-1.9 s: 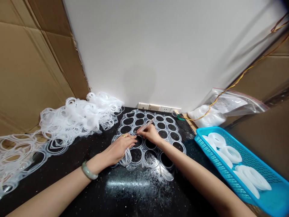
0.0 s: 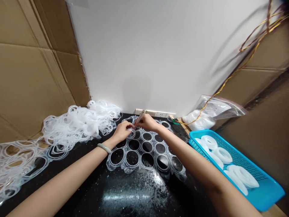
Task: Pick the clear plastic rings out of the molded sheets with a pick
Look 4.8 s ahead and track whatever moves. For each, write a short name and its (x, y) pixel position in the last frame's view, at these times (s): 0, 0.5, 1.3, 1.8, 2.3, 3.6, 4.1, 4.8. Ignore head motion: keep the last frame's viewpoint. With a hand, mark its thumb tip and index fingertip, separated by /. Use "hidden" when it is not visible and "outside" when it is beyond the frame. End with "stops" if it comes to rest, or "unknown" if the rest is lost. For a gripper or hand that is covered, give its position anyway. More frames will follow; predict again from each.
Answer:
slim metal pick: (140, 118) (147, 122) (152, 123) (162, 140) (157, 142) (157, 144) (157, 144) (165, 119)
bunch of clear plastic rings: (131, 131) (132, 130) (118, 139) (132, 173) (134, 174) stops
left hand: (133, 129)/(134, 129) (136, 129)/(136, 129) (122, 135)/(125, 132) (142, 163)/(149, 161) (144, 162)/(148, 158) (144, 162)/(148, 158) (145, 162)/(148, 159) (144, 160)/(149, 161)
right hand: (135, 125)/(135, 125) (139, 124)/(140, 125) (143, 126)/(143, 126) (152, 148)/(153, 148) (148, 148)/(149, 148) (148, 149)/(148, 151) (148, 150)/(147, 151) (160, 121)/(159, 122)

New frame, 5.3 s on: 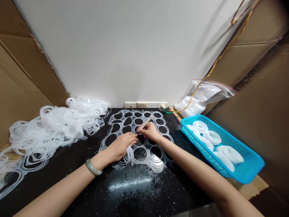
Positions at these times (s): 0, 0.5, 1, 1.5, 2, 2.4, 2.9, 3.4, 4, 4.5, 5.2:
slim metal pick: (144, 124) (145, 125) (141, 129) (142, 126) (139, 131) (146, 113) (155, 102) (151, 110) (157, 116) (145, 115) (144, 116)
bunch of clear plastic rings: (129, 154) (129, 154) (129, 154) (129, 155) (129, 153) (127, 154) (126, 154) (130, 138) (124, 129) (129, 136) (129, 138)
single clear plastic ring: hidden hidden hidden (139, 141) (139, 140) (141, 127) (148, 118) (141, 130) hidden hidden hidden
left hand: (136, 142)/(140, 140) (136, 142)/(140, 140) (136, 142)/(140, 142) (135, 142)/(140, 140) (136, 141)/(138, 144) (135, 141)/(138, 142) (134, 141)/(138, 142) (140, 129)/(139, 116) (132, 121)/(133, 123) (136, 130)/(139, 131) (135, 130)/(136, 134)
right hand: (137, 130)/(138, 131) (138, 131)/(138, 132) (138, 132)/(136, 134) (137, 131)/(137, 132) (138, 132)/(137, 134) (147, 115)/(145, 116) (154, 102)/(153, 104) (141, 120)/(142, 120) (147, 124)/(149, 124) (138, 123)/(138, 123) (137, 123)/(137, 124)

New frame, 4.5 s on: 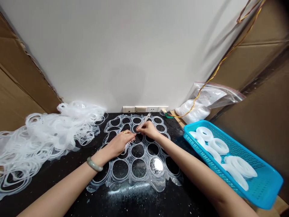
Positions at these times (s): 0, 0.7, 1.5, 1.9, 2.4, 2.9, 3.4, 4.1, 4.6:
slim metal pick: (144, 121) (143, 122) (156, 102) (154, 110) (152, 112) (152, 113) (152, 111) (142, 115) (143, 115)
bunch of clear plastic rings: (127, 146) (126, 148) (127, 147) (129, 136) (135, 126) (137, 150) (127, 149) (129, 137) (130, 137)
single clear plastic ring: (138, 137) (138, 137) (142, 121) hidden hidden hidden hidden hidden hidden
left hand: (134, 139)/(138, 140) (133, 139)/(134, 143) (134, 138)/(137, 140) (134, 130)/(135, 132) (138, 122)/(140, 122) (135, 141)/(148, 138) (128, 136)/(138, 132) (128, 130)/(136, 130) (128, 129)/(137, 128)
right hand: (136, 130)/(137, 130) (136, 131)/(136, 131) (151, 105)/(149, 106) (143, 114)/(144, 115) (142, 118)/(143, 118) (143, 119)/(143, 118) (145, 115)/(145, 115) (136, 121)/(136, 122) (136, 122)/(136, 122)

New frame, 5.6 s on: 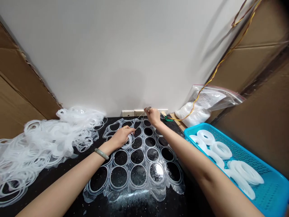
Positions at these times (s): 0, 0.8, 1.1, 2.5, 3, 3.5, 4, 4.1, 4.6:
slim metal pick: (148, 109) (165, 143) (171, 164) (169, 172) (181, 137) (188, 140) (168, 148) (166, 148) (163, 149)
bunch of clear plastic rings: (128, 142) (134, 168) (137, 196) (144, 215) (144, 214) (143, 208) (142, 182) (142, 183) (142, 186)
clear molded ring sheet: (137, 156) (141, 167) (141, 167) (141, 167) (137, 161) (135, 155) stops
single clear plastic ring: (140, 121) (145, 166) hidden hidden hidden hidden hidden hidden hidden
single clear plastic ring: hidden hidden (161, 180) (159, 179) (168, 157) hidden hidden hidden hidden
left hand: (126, 135)/(136, 133) (145, 159)/(149, 152) (141, 184)/(156, 179) (152, 198)/(159, 202) (152, 199)/(159, 205) (152, 193)/(160, 194) (145, 169)/(153, 161) (143, 170)/(154, 164) (150, 174)/(153, 178)
right hand: (145, 109)/(144, 111) (151, 161)/(150, 158) (158, 179)/(157, 175) (160, 172)/(158, 175) (176, 136)/(173, 137) (173, 144)/(172, 144) (155, 161)/(155, 158) (154, 159)/(155, 157) (153, 160)/(155, 160)

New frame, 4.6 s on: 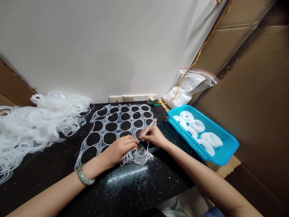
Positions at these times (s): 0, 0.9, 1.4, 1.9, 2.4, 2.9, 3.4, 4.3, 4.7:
slim metal pick: (148, 128) (147, 114) (146, 116) (145, 118) (143, 121) (147, 108) (150, 105) (142, 112) (141, 113)
bunch of clear plastic rings: (128, 157) (128, 157) (130, 148) (130, 147) (130, 147) (129, 148) (130, 133) stops
single clear plastic ring: hidden hidden hidden (140, 134) (140, 134) (140, 121) hidden hidden hidden
left hand: (135, 148)/(138, 151) (133, 150)/(142, 148) (132, 137)/(141, 135) (132, 136)/(140, 132) (132, 136)/(139, 134) (132, 136)/(139, 134) (131, 127)/(137, 125) stops
right hand: (139, 138)/(141, 138) (149, 116)/(147, 117) (138, 123)/(139, 123) (137, 127)/(138, 127) (137, 127)/(137, 128) (146, 108)/(145, 110) (142, 110)/(142, 110) (135, 118)/(135, 118) (135, 118)/(134, 119)

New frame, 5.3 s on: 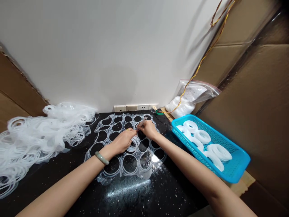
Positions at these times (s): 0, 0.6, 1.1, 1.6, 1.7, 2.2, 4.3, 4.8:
slim metal pick: (141, 124) (139, 125) (160, 99) (146, 115) (145, 115) (146, 118) hidden (164, 99)
bunch of clear plastic rings: (133, 144) (134, 145) (133, 144) (132, 139) (131, 139) (124, 131) (130, 133) (129, 133)
single clear plastic ring: (141, 134) (141, 134) (153, 105) (139, 131) (136, 132) (132, 130) hidden hidden
left hand: (133, 136)/(139, 137) (132, 137)/(138, 139) (132, 137)/(140, 134) (137, 132)/(136, 119) (137, 133)/(137, 125) (130, 128)/(130, 124) (134, 127)/(138, 128) (136, 126)/(140, 125)
right hand: (139, 127)/(137, 127) (139, 126)/(138, 128) (155, 102)/(154, 102) (137, 126)/(139, 125) (136, 128)/(138, 127) (137, 130)/(136, 130) unknown

